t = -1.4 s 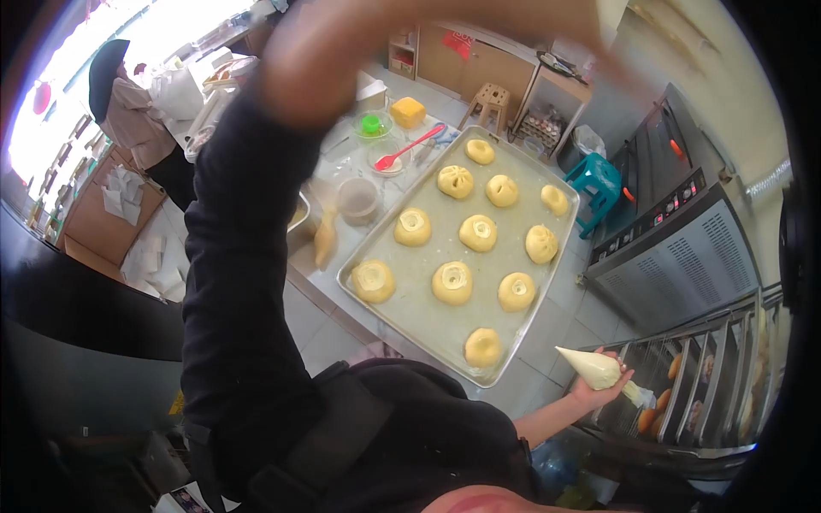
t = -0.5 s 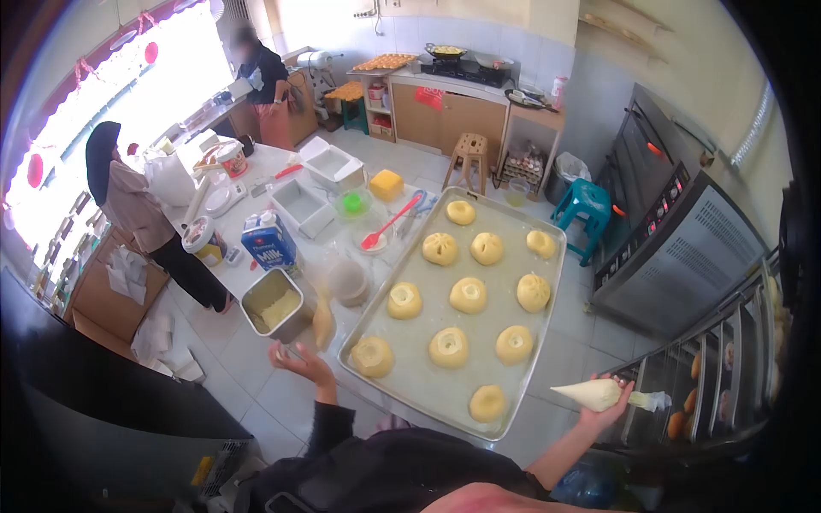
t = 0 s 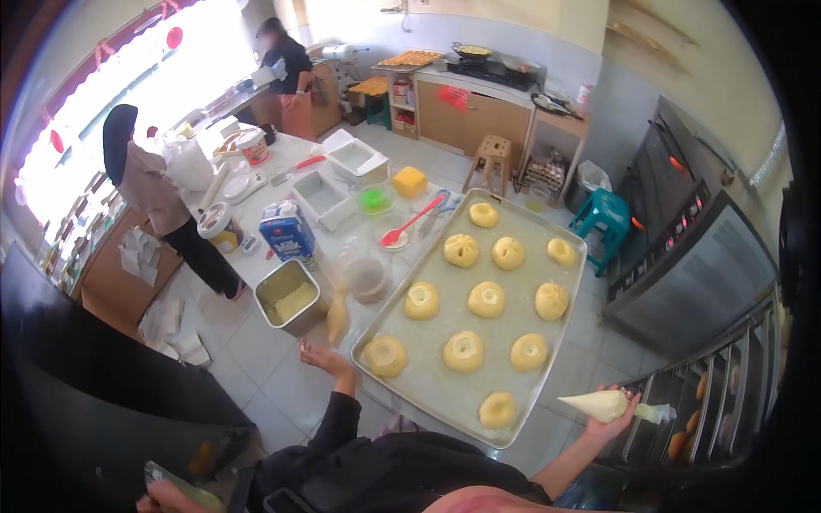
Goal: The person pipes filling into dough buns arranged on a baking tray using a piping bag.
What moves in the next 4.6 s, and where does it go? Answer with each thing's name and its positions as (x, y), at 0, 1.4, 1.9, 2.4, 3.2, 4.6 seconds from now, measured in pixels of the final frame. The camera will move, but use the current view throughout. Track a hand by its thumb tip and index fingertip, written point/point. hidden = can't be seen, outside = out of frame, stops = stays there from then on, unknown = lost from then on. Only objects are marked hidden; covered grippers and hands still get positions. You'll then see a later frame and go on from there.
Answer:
piping bag of cream filling: (605, 405) (600, 403) (597, 400) (607, 416) (601, 419) (598, 425)
left hand: (319, 346)/(307, 342) (265, 348)/(274, 337) (232, 320)/(216, 311) (275, 312)/(279, 306) (287, 310)/(270, 316) (290, 329)/(289, 329)
right hand: (640, 396)/(630, 397) (631, 398)/(621, 390) (634, 398)/(622, 391) (638, 412)/(629, 406) (632, 412)/(624, 412) (631, 419)/(622, 414)

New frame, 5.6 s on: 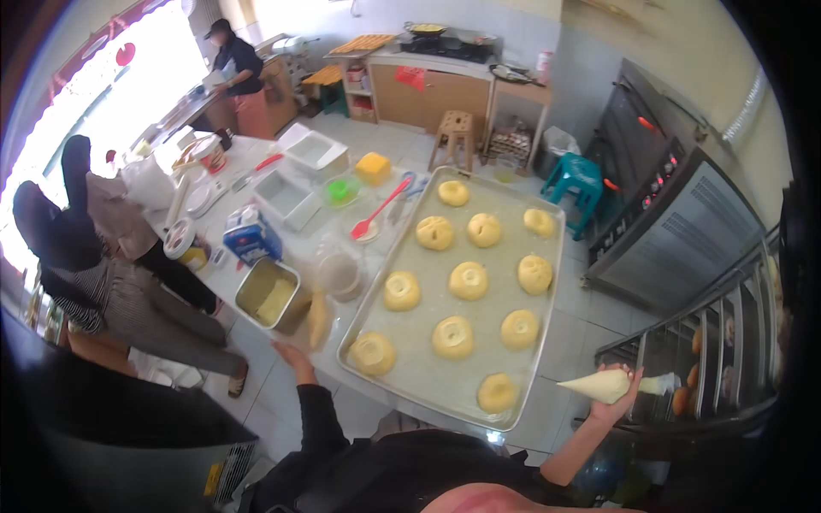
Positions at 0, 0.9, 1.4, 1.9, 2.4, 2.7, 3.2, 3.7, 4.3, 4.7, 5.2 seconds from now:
piping bag of cream filling: (607, 386) (596, 376) (587, 370) (587, 371) (590, 372) (590, 372) (590, 369) (581, 324) (554, 318) (546, 315) (553, 305)
right hand: (645, 370)/(634, 377) (628, 355)/(618, 361) (619, 349)/(609, 357) (618, 351)/(608, 358) (620, 353)/(610, 360) (621, 353)/(611, 360) (620, 350)/(613, 343) (608, 306)/(591, 315) (569, 299)/(561, 312) (563, 294)/(553, 306) (576, 284)/(566, 299)

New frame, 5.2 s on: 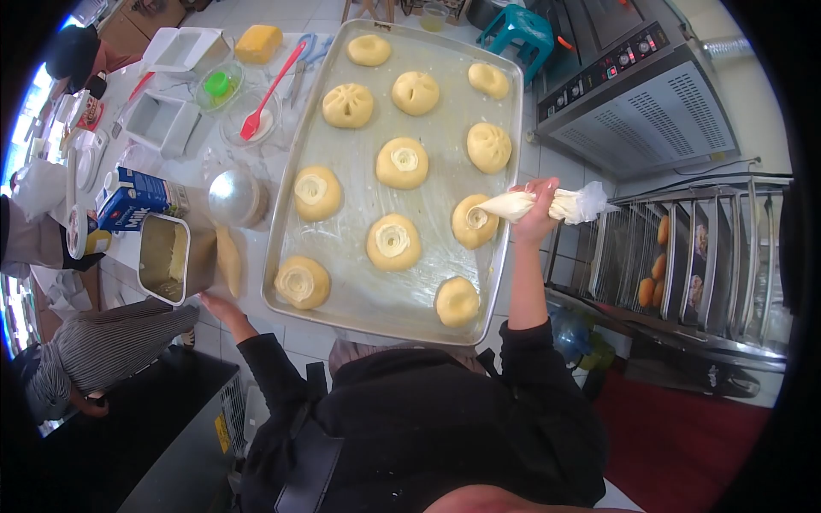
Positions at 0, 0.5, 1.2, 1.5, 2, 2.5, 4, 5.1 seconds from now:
piping bag of cream filling: (521, 205) (529, 225) (529, 208) (533, 223) (532, 223) (520, 273) (570, 317) (533, 227)
left hand: (200, 292)/(198, 283) (199, 292)/(200, 283) (199, 290)/(199, 281) (197, 288)/(199, 278) (197, 289)/(199, 278) (244, 323)/(219, 309) (577, 319)/(594, 318) (499, 259)/(514, 259)
right hand: (554, 181)/(538, 197) (558, 197)/(543, 212) (560, 184)/(544, 199) (559, 196)/(546, 211) (560, 192)/(548, 209) (514, 266)/(527, 255) (553, 248)/(558, 228) (577, 205)/(548, 221)

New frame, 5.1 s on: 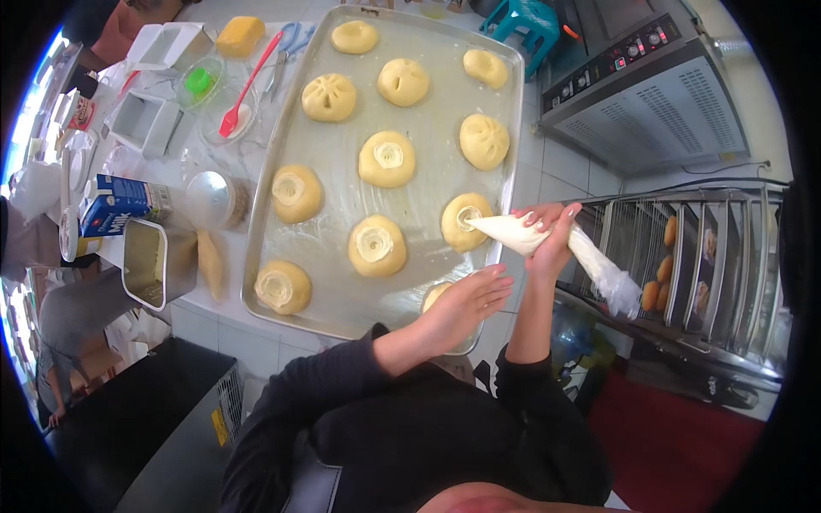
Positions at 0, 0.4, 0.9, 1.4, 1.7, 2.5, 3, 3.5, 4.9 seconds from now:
piping bag of cream filling: (529, 235) (514, 229) (511, 222) (528, 226) (524, 242) (514, 225) (528, 233) (522, 224) (508, 227)
left hand: (487, 272)/(506, 270) (505, 214)/(529, 214) (512, 211)/(530, 211) (521, 217)/(540, 219) (517, 231)/(537, 231) (507, 219)/(526, 216) (521, 224)/(541, 224) (514, 219)/(535, 218) (502, 225)/(522, 221)
right hand: (580, 212)/(546, 229) (564, 208)/(533, 230) (565, 202)/(537, 225) (575, 209)/(547, 232) (572, 219)/(545, 245) (566, 205)/(538, 228) (581, 214)/(553, 236) (573, 206)/(543, 226) (561, 206)/(535, 229)

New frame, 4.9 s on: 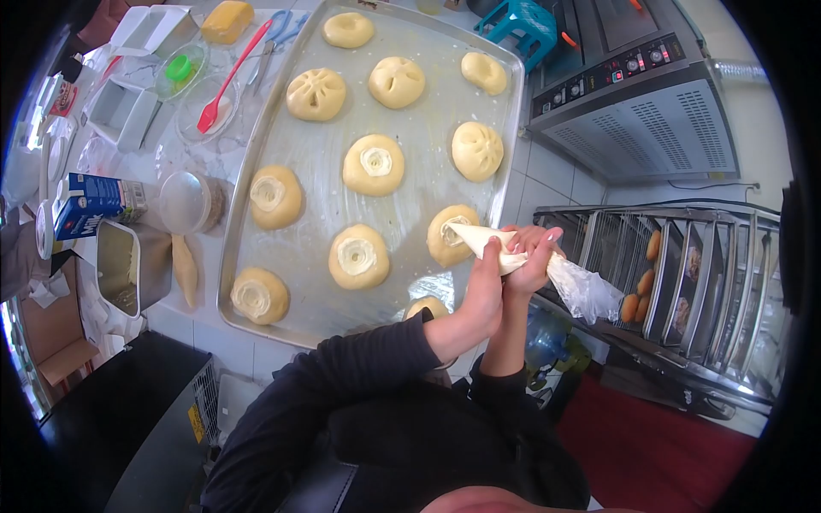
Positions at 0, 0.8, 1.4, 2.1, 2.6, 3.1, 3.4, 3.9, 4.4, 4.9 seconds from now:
piping bag of cream filling: (500, 249) (505, 269) (523, 260) (511, 239) (499, 251) (504, 267) (511, 270) (525, 259) (528, 264) (468, 245)
left hand: (494, 246)/(514, 241) (497, 262)/(517, 256) (513, 253)/(533, 249) (503, 231)/(524, 227) (490, 243)/(512, 235) (493, 259)/(516, 254) (500, 263)/(520, 259) (518, 250)/(538, 249) (530, 260)/(528, 252) (466, 218)/(493, 214)
right hand: (558, 233)/(528, 254) (560, 247)/(531, 272) (578, 244)/(549, 267) (566, 220)/(536, 241) (554, 225)/(528, 254) (556, 243)/(532, 270) (567, 250)/(542, 274) (582, 243)/(553, 263) (604, 276)/(568, 287) (557, 249)/(510, 267)

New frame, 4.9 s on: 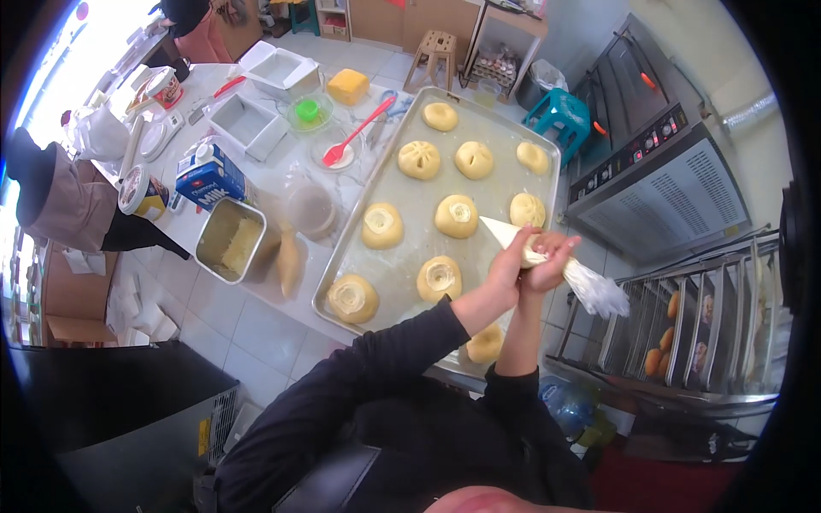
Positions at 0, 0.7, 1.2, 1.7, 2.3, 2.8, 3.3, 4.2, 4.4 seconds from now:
piping bag of cream filling: (527, 246) (484, 218) (481, 221) (479, 226) (489, 233) (497, 231) (499, 222) (489, 211) (482, 209)
left hand: (527, 229)/(540, 233) (484, 204)/(498, 209) (476, 205)/(490, 209) (478, 213)/(493, 217) (492, 224)/(505, 226) (498, 220)/(511, 223) (499, 211)/(513, 214) (489, 202)/(502, 202) (483, 199)/(497, 199)
right hand: (577, 242)/(552, 257) (519, 207)/(500, 218) (507, 212)/(497, 217) (515, 209)/(498, 226) (523, 211)/(503, 230) (532, 212)/(511, 226) (534, 203)/(515, 217) (521, 196)/(497, 203) (515, 190)/(493, 201)

